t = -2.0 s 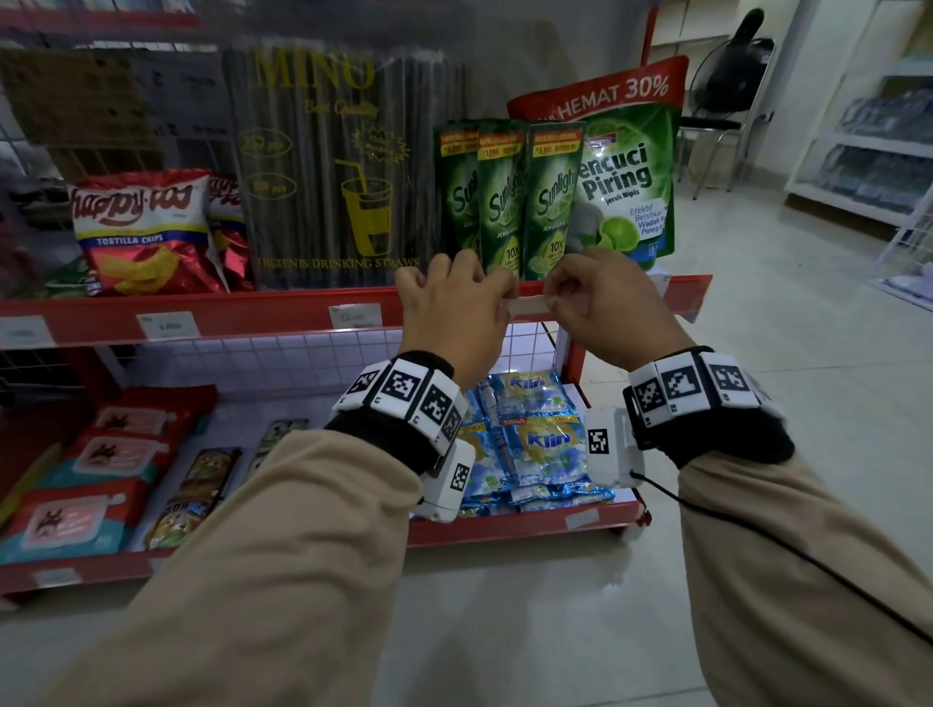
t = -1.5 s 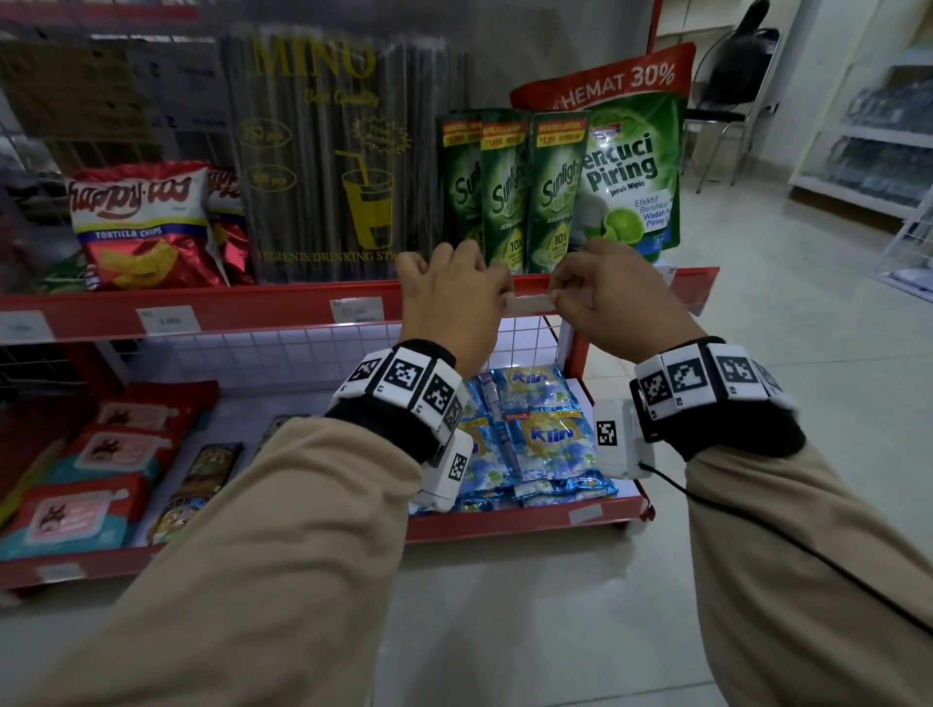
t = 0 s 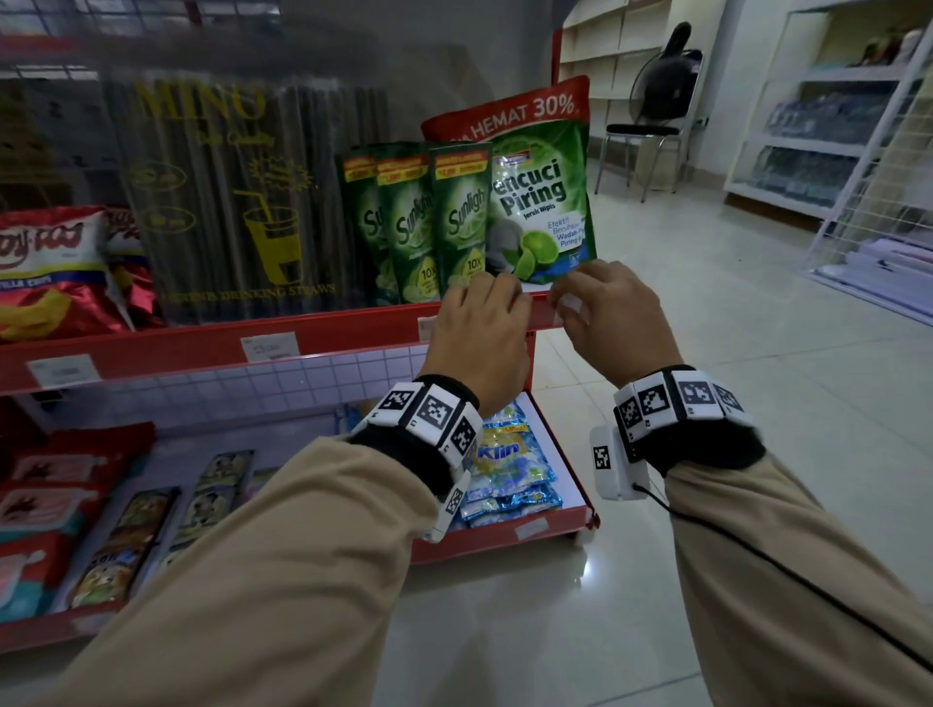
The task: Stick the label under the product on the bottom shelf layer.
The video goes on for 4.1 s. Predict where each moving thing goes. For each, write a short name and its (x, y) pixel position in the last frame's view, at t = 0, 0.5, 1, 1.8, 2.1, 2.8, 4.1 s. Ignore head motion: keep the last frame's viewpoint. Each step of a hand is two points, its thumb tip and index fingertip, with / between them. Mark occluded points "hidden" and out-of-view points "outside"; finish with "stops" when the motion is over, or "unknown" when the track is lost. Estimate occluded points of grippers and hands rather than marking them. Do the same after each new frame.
white paper price label: (570, 305) (565, 273) (542, 310) hidden hidden (569, 312) (566, 315)
left hand: (520, 335)/(518, 300) (539, 297)/(523, 286) (537, 302)/(520, 303) (538, 311)/(532, 294) (546, 310)/(536, 299) (552, 316)/(547, 300) (537, 321)/(545, 307)
right hand: (567, 300)/(558, 295) (583, 275)/(587, 260) (547, 300)/(552, 287) (603, 273)/(595, 268) (602, 282)/(592, 277) (598, 299)/(587, 293) (597, 299)/(584, 300)

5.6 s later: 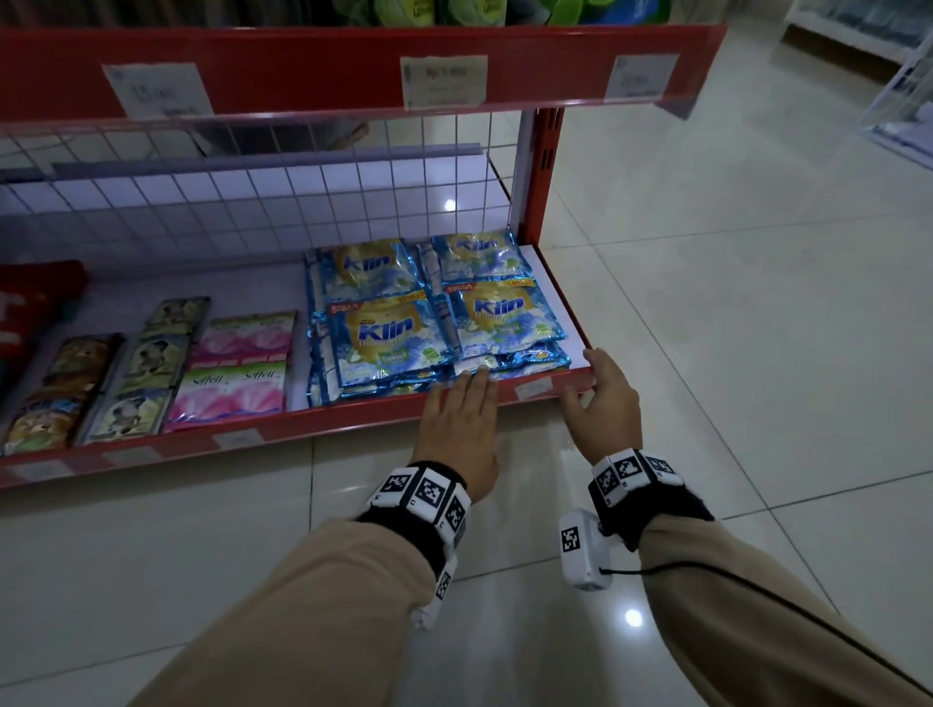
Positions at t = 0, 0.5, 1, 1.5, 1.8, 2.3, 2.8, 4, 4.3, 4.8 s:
small white price label: (534, 388) (534, 388) (534, 388) (534, 388) (534, 388) (526, 391) (529, 363) (466, 393) hidden hidden
left hand: (498, 445)/(491, 373) (498, 451)/(489, 375) (490, 443)/(490, 381) (490, 439)/(491, 389) (492, 437)/(492, 387) (481, 413)/(493, 388) (490, 392)/(483, 378) (446, 420)/(444, 387) (442, 418)/(440, 387) (441, 421)/(437, 398)
right hand: (571, 389)/(585, 354) (570, 410)/(572, 378) (558, 405)/(547, 381) (554, 417)/(544, 393) (546, 409)/(544, 390) (540, 383)/(537, 380) (532, 372)/(538, 352) (482, 387)/(476, 383) (479, 404)/(480, 392) (481, 400)/(481, 398)

